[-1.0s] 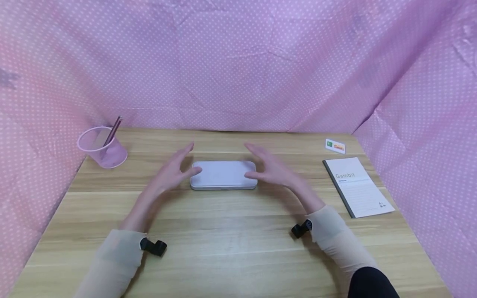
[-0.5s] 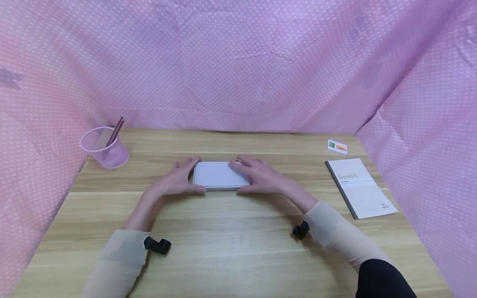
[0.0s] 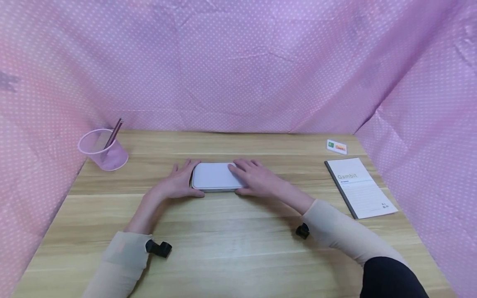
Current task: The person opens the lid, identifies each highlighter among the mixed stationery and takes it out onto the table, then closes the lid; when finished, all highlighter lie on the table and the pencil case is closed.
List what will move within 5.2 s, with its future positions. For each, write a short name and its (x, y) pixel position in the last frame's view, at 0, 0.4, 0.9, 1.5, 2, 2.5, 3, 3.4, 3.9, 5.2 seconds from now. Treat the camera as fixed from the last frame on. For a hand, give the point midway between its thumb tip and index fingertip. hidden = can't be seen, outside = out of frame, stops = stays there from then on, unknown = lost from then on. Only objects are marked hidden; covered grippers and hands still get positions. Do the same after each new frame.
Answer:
white pencil case with hinged lid: (224, 176) (224, 177) (224, 177) (224, 176) (224, 176) (224, 176) (224, 175) (224, 176) (224, 175) (226, 165)
right hand: (230, 179) (229, 179) (229, 179) (229, 179) (230, 179) (230, 178) (230, 178) (230, 178) (229, 178) (243, 138)

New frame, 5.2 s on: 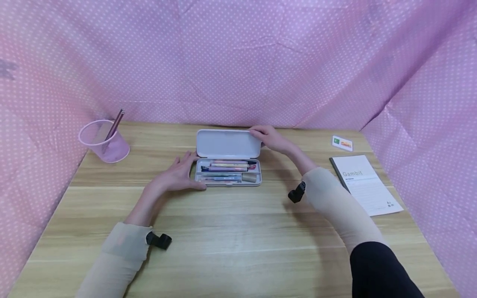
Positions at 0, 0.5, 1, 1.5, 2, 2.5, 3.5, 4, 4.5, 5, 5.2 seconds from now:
right hand: (246, 133) (248, 135) (249, 129) (260, 127) (236, 157) (233, 166) stops

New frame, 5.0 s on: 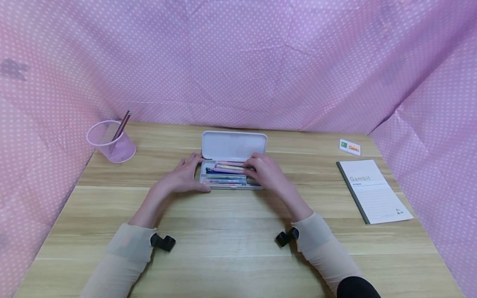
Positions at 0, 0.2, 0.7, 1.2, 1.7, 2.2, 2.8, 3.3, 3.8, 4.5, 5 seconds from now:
pale yellow highlighter: (235, 167) (235, 167) (235, 167) (235, 167) (235, 167) (237, 166) (288, 160) (295, 161) stops
right hand: (241, 170) (241, 170) (241, 170) (241, 170) (241, 171) (246, 168) (297, 161) (303, 162) stops

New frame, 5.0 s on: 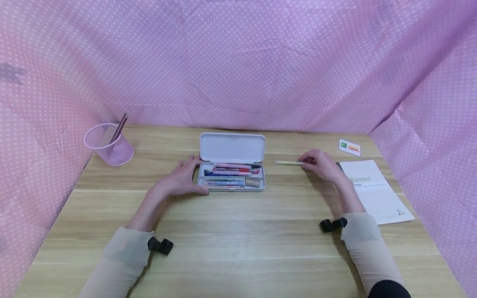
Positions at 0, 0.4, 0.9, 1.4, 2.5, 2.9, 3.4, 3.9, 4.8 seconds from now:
purple highlighter: (232, 173) (232, 173) (232, 173) (232, 173) (231, 173) (232, 172) (232, 173) (232, 174) (256, 167)
right hand: (300, 164) (301, 163) (301, 162) (282, 156) (234, 172) (235, 174) (235, 174) (235, 174) (261, 169)

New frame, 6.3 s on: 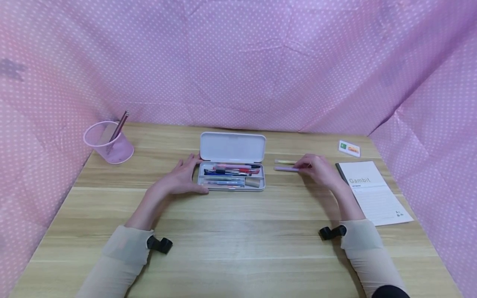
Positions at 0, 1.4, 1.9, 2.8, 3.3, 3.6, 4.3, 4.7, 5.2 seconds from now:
pink highlighter: (233, 166) (233, 166) (233, 166) (232, 166) (232, 166) (232, 166) (233, 166) (234, 166) (272, 168)
right hand: (297, 171) (294, 162) (250, 160) (235, 168) stops

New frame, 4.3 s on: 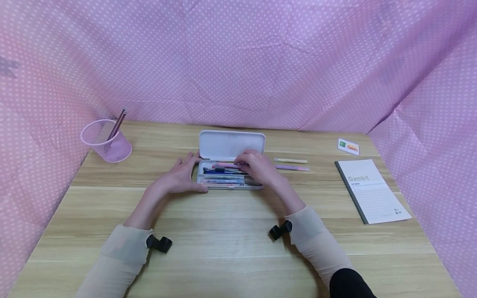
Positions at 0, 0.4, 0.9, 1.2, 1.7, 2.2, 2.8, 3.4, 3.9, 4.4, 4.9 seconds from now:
pink highlighter: (232, 165) (233, 164) (271, 166) (287, 171) (290, 174) (291, 174) (292, 174) (293, 174) (293, 175) (292, 174) (298, 175)

